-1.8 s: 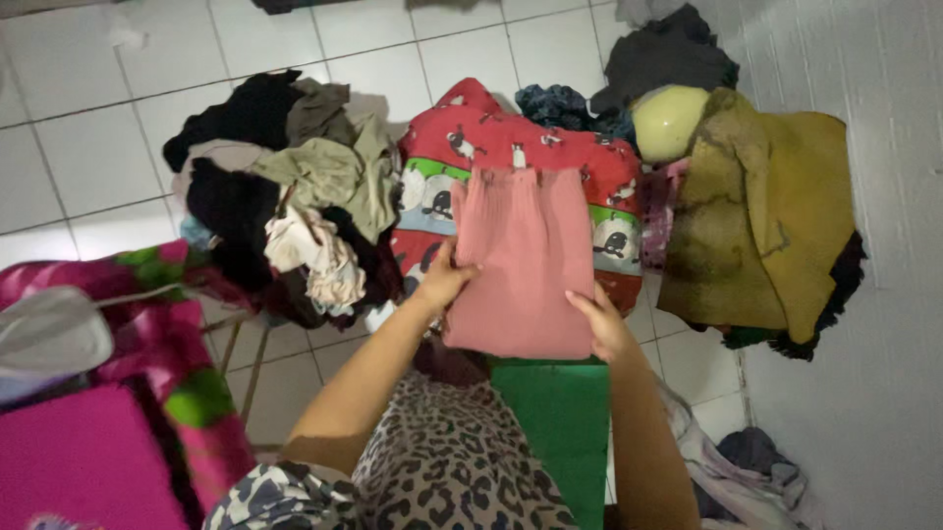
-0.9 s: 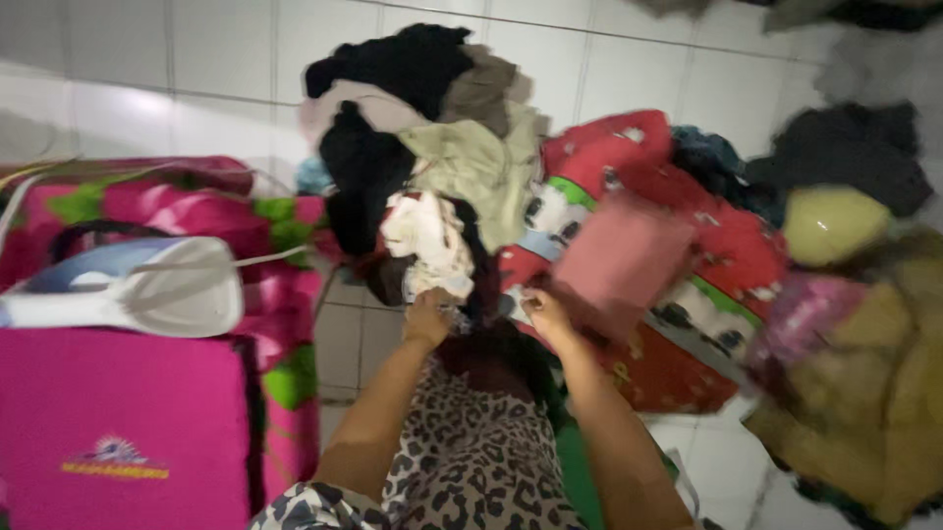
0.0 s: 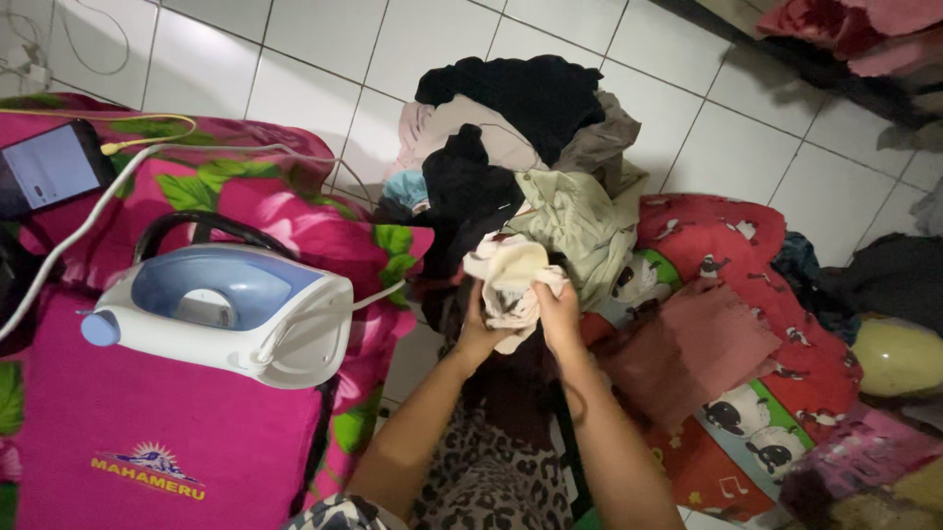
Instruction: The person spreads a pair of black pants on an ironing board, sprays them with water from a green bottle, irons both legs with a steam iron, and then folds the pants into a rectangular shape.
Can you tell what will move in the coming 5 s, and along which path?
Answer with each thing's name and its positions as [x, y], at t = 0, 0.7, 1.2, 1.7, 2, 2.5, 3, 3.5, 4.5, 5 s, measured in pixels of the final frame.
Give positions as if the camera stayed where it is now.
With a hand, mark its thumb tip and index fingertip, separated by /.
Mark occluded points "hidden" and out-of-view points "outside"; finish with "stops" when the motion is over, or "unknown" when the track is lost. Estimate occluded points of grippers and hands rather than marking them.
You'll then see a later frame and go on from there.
cream crumpled garment: [513, 283] [683, 195] stops
black pants: [519, 94] [519, 94] [519, 94] outside outside hidden hidden outside outside outside
left hand: [513, 327]/[491, 283] [578, 283]/[559, 252] [576, 280]/[555, 247] [571, 261]/[552, 230] [590, 229]/[547, 179] [655, 249]/[649, 212] [690, 421]/[725, 377] [454, 407]/[474, 369] [359, 477]/[335, 438] [295, 455]/[297, 421]
right hand: [536, 283]/[540, 273] [576, 150]/[571, 98] [625, 104]/[641, 87] [627, 96]/[636, 105] [598, 221]/[616, 189] [662, 384]/[646, 308] [784, 394]/[718, 340] [620, 345]/[592, 292] outside/[306, 516] [318, 303]/[334, 313]

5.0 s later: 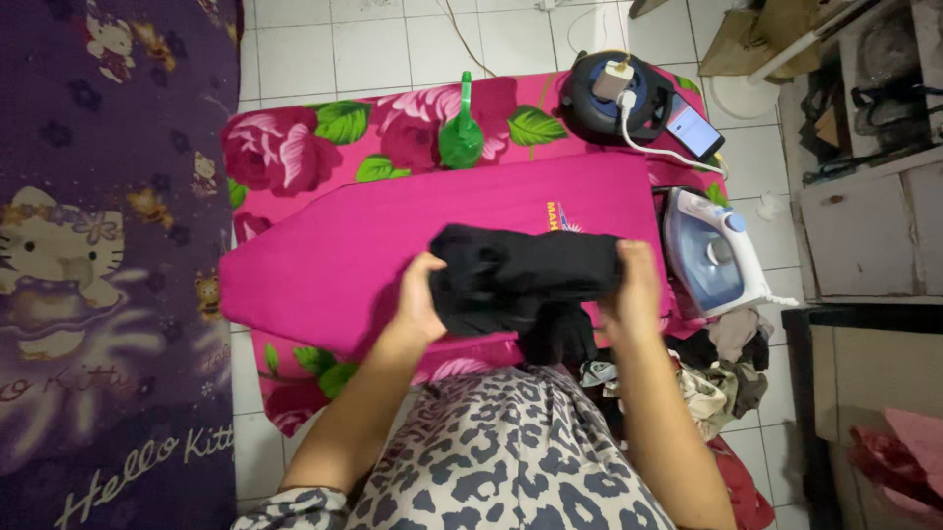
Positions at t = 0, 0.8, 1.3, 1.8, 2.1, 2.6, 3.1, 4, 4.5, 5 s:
black pants: [523, 280] [541, 301] [533, 313] [531, 317] [550, 310] [579, 257] [545, 281] [531, 270] [526, 268] [548, 272]
left hand: [439, 261]/[473, 253] [497, 285]/[506, 279] [511, 277]/[509, 273] [531, 257]/[539, 260] [565, 293]/[573, 292] [505, 245]/[514, 241] [476, 247]/[472, 242] [588, 329]/[592, 315] [572, 312]/[573, 301] [494, 219]/[489, 209]
right hand: [625, 248]/[623, 258] [532, 296]/[534, 286] [567, 300]/[566, 281] [554, 291]/[541, 281] [512, 296]/[509, 284] [572, 257]/[577, 241] [623, 270]/[614, 247] [522, 283]/[517, 271] [512, 305]/[507, 298] [646, 278]/[646, 267]

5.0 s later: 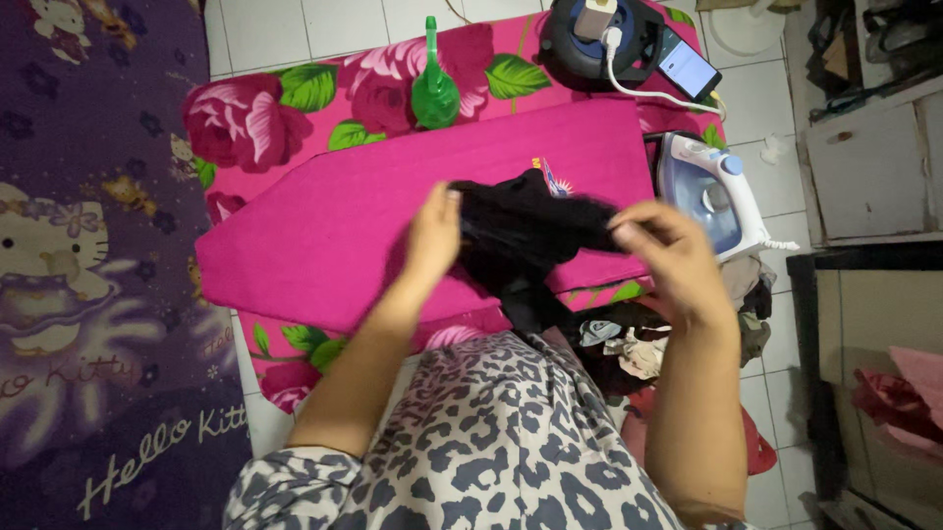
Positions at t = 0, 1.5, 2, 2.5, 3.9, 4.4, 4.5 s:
black pants: [516, 238] [507, 247] [504, 240] [512, 254] [512, 232] [488, 240] [485, 233]
left hand: [456, 186]/[451, 176] [515, 262]/[521, 267] [560, 280]/[574, 286] [486, 236]/[497, 249] [524, 230]/[540, 229] [454, 227]/[459, 228] [478, 233]/[467, 227]
right hand: [612, 239]/[611, 228] [641, 208]/[637, 204] [515, 258]/[515, 253] [534, 249]/[540, 232] [581, 209]/[582, 195] [513, 250]/[513, 238] [512, 240]/[512, 233]

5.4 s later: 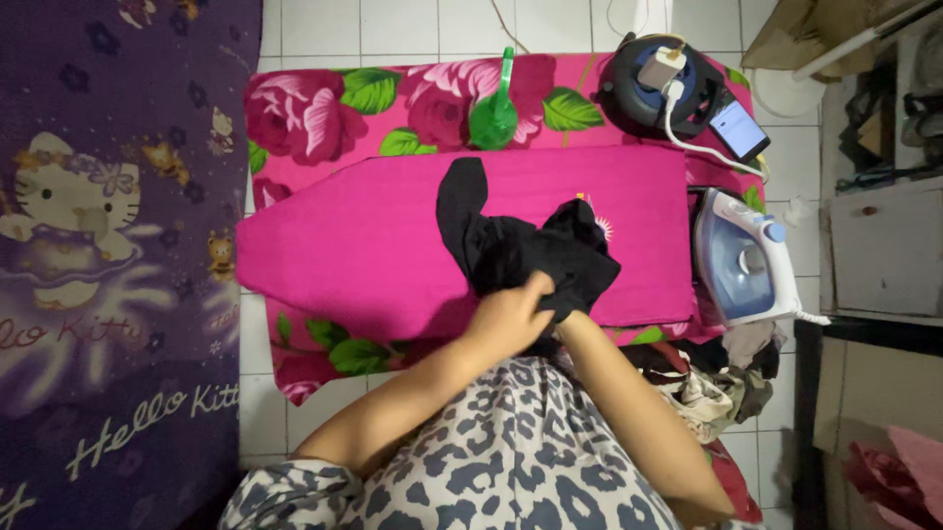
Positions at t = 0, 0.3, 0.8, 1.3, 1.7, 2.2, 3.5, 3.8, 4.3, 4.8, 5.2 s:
black pants: [530, 258] [543, 268] [472, 268] [478, 235] [465, 233] [474, 228] [512, 232] [511, 220] [504, 198] [470, 248] [485, 249]
left hand: [555, 316]/[551, 285] [512, 306]/[522, 252] [360, 262]/[362, 251] [498, 285]/[465, 250] [474, 236]/[461, 221] [362, 263]/[351, 227] [416, 256]/[414, 224] [398, 187]/[385, 173] [384, 165]/[387, 143] [488, 226]/[465, 215] [424, 254]/[389, 258]
right hand: [513, 264]/[503, 255] [539, 266]/[527, 255] [682, 242]/[684, 237] [522, 257]/[517, 251] [510, 218]/[499, 185] [570, 178]/[552, 161] [673, 224]/[667, 224] [664, 216]/[677, 207] [692, 137]/[697, 132] [505, 231]/[511, 217] [569, 288]/[583, 282]

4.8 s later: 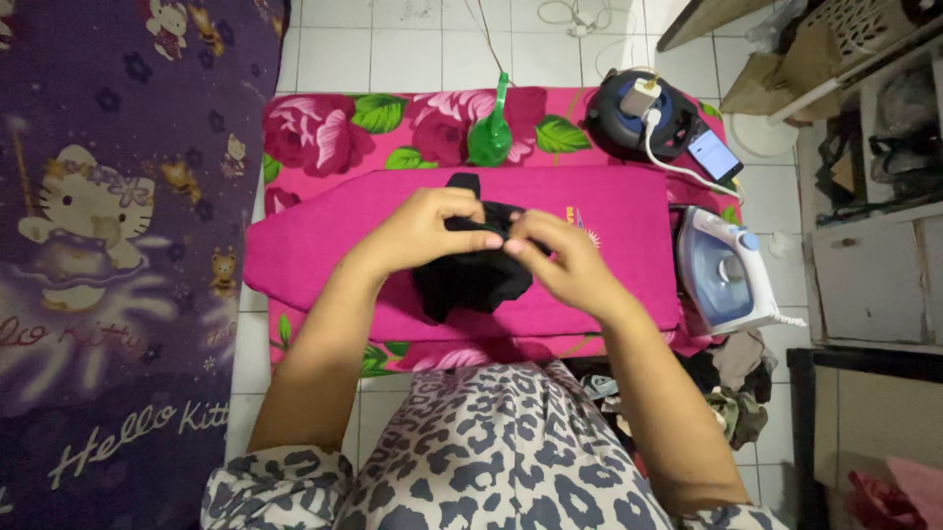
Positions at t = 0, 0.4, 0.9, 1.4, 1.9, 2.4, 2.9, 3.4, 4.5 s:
black pants: [474, 265] [489, 269] [490, 266] [492, 262] [500, 264] [501, 264] [499, 262] [508, 259] [516, 262]
left hand: [492, 245]/[471, 235] [431, 271]/[398, 274] [414, 241]/[408, 229] [411, 239]/[412, 225] [433, 258]/[429, 240] [430, 247]/[428, 228] [404, 257]/[422, 246] [423, 230]/[415, 229] [450, 268]/[453, 238]
right hand: [507, 250]/[513, 237] [569, 307]/[584, 302] [587, 285]/[597, 273] [597, 269]/[605, 263] [601, 271]/[606, 262] [606, 272]/[612, 264] [604, 269]/[623, 260] [619, 262]/[636, 257] [648, 265]/[661, 263]

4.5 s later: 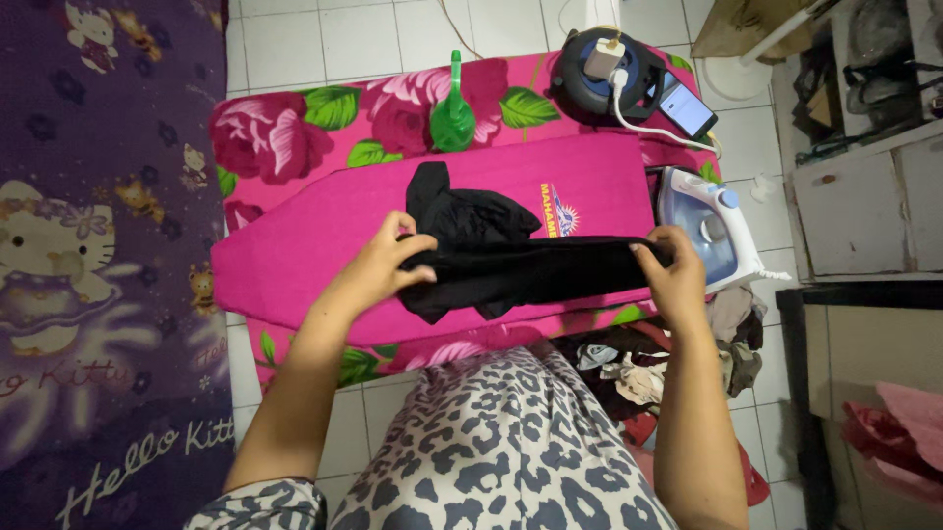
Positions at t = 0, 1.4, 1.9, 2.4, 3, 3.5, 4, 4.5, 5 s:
black pants: [501, 258] [622, 161] [451, 221] stops
green spray bottle: [452, 115] [452, 115] [452, 115] [440, 109] [471, 212] [515, 264] [553, 338] [486, 321] [319, 145]
left hand: [432, 278]/[431, 247] [530, 161]/[537, 149] [302, 211]/[304, 196] [385, 268]/[364, 237] [370, 265]/[348, 234] [368, 296]/[346, 290] [374, 300]/[363, 301] [356, 302]/[349, 296] [338, 307]/[334, 303]
right hand: [634, 247]/[647, 243] [657, 233]/[681, 214] [408, 331]/[389, 312] [434, 119]/[465, 68] [439, 166]/[442, 167] [528, 199]/[520, 215] [558, 273]/[557, 273] [458, 268]/[467, 269] [292, 131]/[299, 92]

